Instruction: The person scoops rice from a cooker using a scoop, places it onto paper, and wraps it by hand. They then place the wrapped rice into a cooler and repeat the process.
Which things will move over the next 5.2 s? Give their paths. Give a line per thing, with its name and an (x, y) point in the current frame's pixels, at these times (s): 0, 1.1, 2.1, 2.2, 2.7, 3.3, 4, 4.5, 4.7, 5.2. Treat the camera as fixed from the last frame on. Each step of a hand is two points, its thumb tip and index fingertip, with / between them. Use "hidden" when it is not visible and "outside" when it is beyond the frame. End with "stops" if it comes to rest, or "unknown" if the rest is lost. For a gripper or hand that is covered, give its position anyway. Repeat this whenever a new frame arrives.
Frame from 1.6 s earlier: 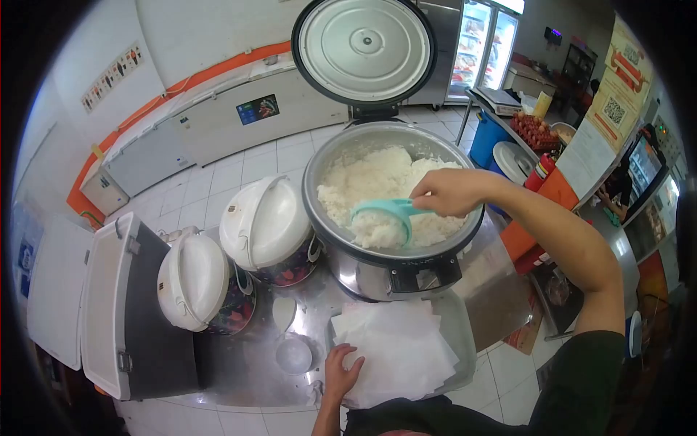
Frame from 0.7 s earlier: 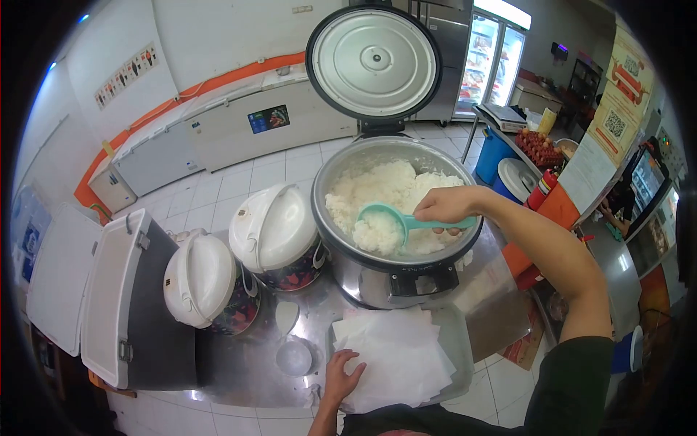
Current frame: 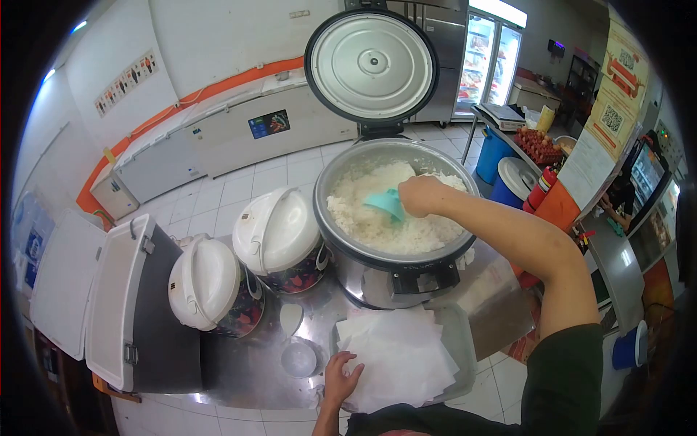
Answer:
teal plastic rice scoop: (388, 203) (396, 210) (403, 211) (400, 190) (392, 207) (381, 226) (405, 198) (424, 355) (398, 359) (390, 357)
molded ball of white rice: hidden hidden hidden hidden hidden (365, 239) (374, 189) (397, 345) hidden hidden
left hand: (362, 364)/(354, 355) (359, 364)/(352, 355) (367, 358)/(359, 349) (365, 358)/(358, 349) (365, 359)/(357, 350) (356, 363)/(348, 355) (361, 357)/(353, 348) (364, 378)/(362, 354) (365, 378)/(362, 352) (372, 385)/(360, 351)
right hand: (416, 200)/(413, 195) (416, 198)/(419, 205) (423, 201)/(426, 217) (419, 188)/(417, 197) (415, 199)/(409, 194) (407, 213)/(417, 216) (424, 195)/(421, 209) (428, 363)/(420, 357) (416, 366)/(415, 349) (389, 367)/(404, 354)

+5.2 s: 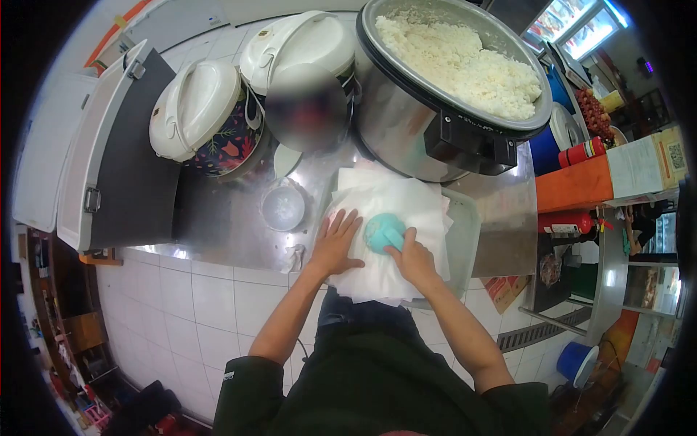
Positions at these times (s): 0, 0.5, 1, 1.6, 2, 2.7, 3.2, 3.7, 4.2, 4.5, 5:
teal plastic rice scoop: (389, 234) (392, 235) (451, 224) (557, 188) (499, 221) stops
white wrapping paper sheet: (386, 238) (386, 238) (386, 238) (390, 237) (392, 234) (389, 230) (388, 225) (393, 225) (398, 243) (399, 246) (397, 253)
left hand: (360, 262)/(359, 215) (359, 261)/(357, 212) (361, 304)/(370, 262) (361, 283)/(362, 276) (356, 284)/(358, 280) (346, 257)/(349, 258) (346, 239)/(348, 246) (388, 207)/(383, 194) (403, 245)/(399, 240) (399, 261)/(399, 258) (398, 272)/(400, 265)
right hand: (386, 245)/(407, 235) (391, 244)/(409, 228) (460, 230)/(457, 228) (564, 212)/(570, 203) (497, 241)/(517, 228) (444, 258)/(443, 258) (401, 279)/(408, 261) (378, 287)/(395, 252) (377, 285)/(395, 251) (378, 290)/(393, 257) (411, 293)/(414, 276)

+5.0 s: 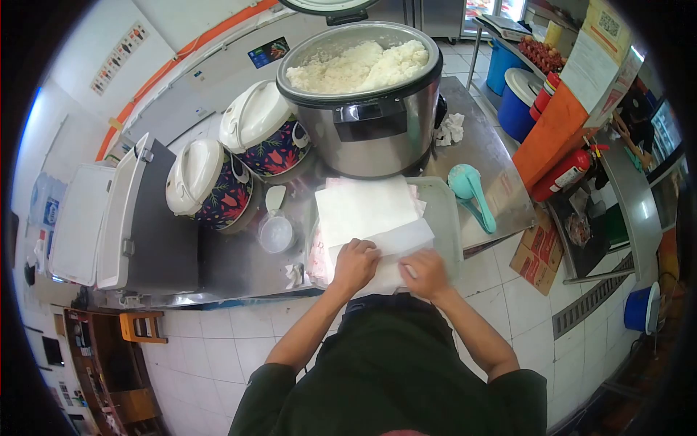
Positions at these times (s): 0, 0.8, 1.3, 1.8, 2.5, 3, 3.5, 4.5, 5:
white wrapping paper sheet: (387, 250) (377, 249) (374, 245) (376, 246) (381, 254) (381, 258) (380, 268) (227, 325) (163, 382)
left hand: (378, 257)/(378, 251) (359, 267)/(359, 262) (356, 246)/(352, 237) (353, 252)/(352, 250) (357, 263)/(359, 258) (359, 269)/(362, 256) (360, 267)/(362, 261) (230, 318)/(231, 299) (166, 371)/(165, 371)
right hand: (401, 276)/(399, 259) (404, 242)/(403, 241) (397, 235)/(396, 227) (402, 237)/(401, 233) (407, 248)/(405, 245) (409, 262)/(403, 256) (400, 258)/(396, 252) (242, 304)/(233, 306) (176, 377)/(166, 370)

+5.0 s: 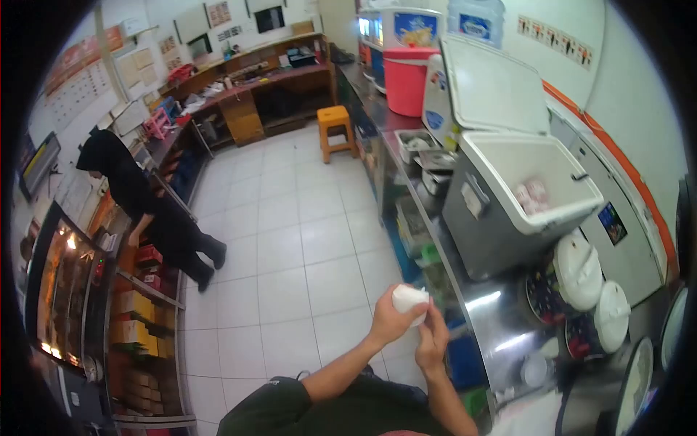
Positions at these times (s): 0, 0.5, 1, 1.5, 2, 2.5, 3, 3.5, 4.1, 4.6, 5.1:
teal plastic rice scoop: outside outside hidden hidden hidden hidden hidden outside hidden (626, 369) (619, 391)
white wrapping paper sheet: (411, 301) (459, 188) (531, 134) (503, 193) (498, 199) (503, 197) (503, 197) hidden hidden hidden hidden
left hand: (425, 302)/(412, 287) (472, 205)/(453, 180) (497, 105)/(506, 109) (482, 102)/(492, 102) (498, 106)/(500, 113) (504, 114)/(505, 116) (500, 117)/(504, 120) (527, 372)/(539, 369) outside/(540, 431) outside/(540, 425) (564, 428)/(583, 407)
right hand: (421, 320)/(424, 299) (454, 221)/(472, 192) (535, 137)/(534, 137) (500, 191)/(503, 195) (492, 202)/(500, 200) (505, 182)/(511, 188) (611, 319)/(624, 311) outside unknown

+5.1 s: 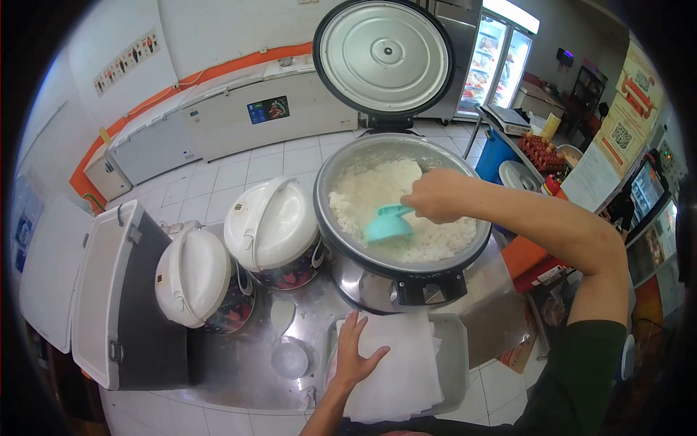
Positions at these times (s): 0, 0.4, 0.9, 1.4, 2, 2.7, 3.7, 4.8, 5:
teal plastic rice scoop: (390, 223) (389, 188) (393, 204) (382, 216) (397, 228) (383, 217) (389, 222) (391, 210) (397, 219)
left hand: (386, 346)/(365, 315) (381, 355)/(360, 328) (369, 367)/(350, 343) (363, 371)/(344, 349) (365, 372)/(348, 351) (353, 364)/(336, 343) (355, 376)/(340, 359) stops
right hand: (426, 211)/(417, 202) (417, 181)/(411, 176) (418, 177)/(394, 176) (418, 208)/(415, 201) (436, 221)/(445, 216) (418, 204)/(402, 189) (429, 216)/(430, 210) (425, 204)/(430, 201) (429, 209)/(430, 203)

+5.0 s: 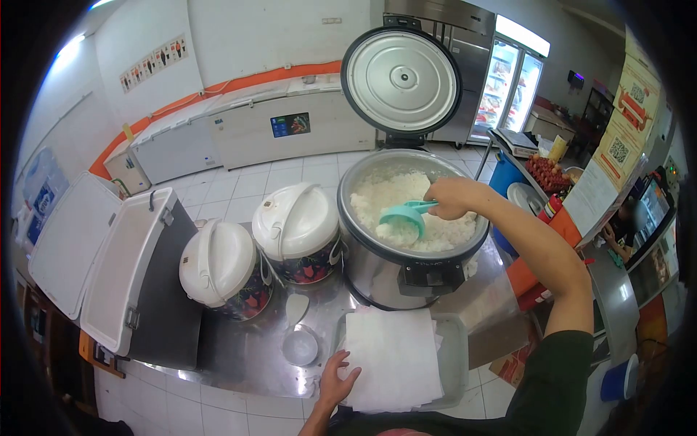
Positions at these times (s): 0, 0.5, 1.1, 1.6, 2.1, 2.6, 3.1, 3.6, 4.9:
teal plastic rice scoop: (406, 217) (410, 222) (401, 217) (417, 216) (401, 193) (394, 212) (405, 207) (405, 213) (406, 224)
right hand: (433, 209)/(434, 205) (437, 216)/(442, 219) (428, 219)/(427, 214) (441, 219)/(439, 221) (434, 192)/(419, 179) (421, 212)/(426, 213) (438, 191)/(416, 185) (435, 204)/(434, 202) (434, 224)/(431, 217)

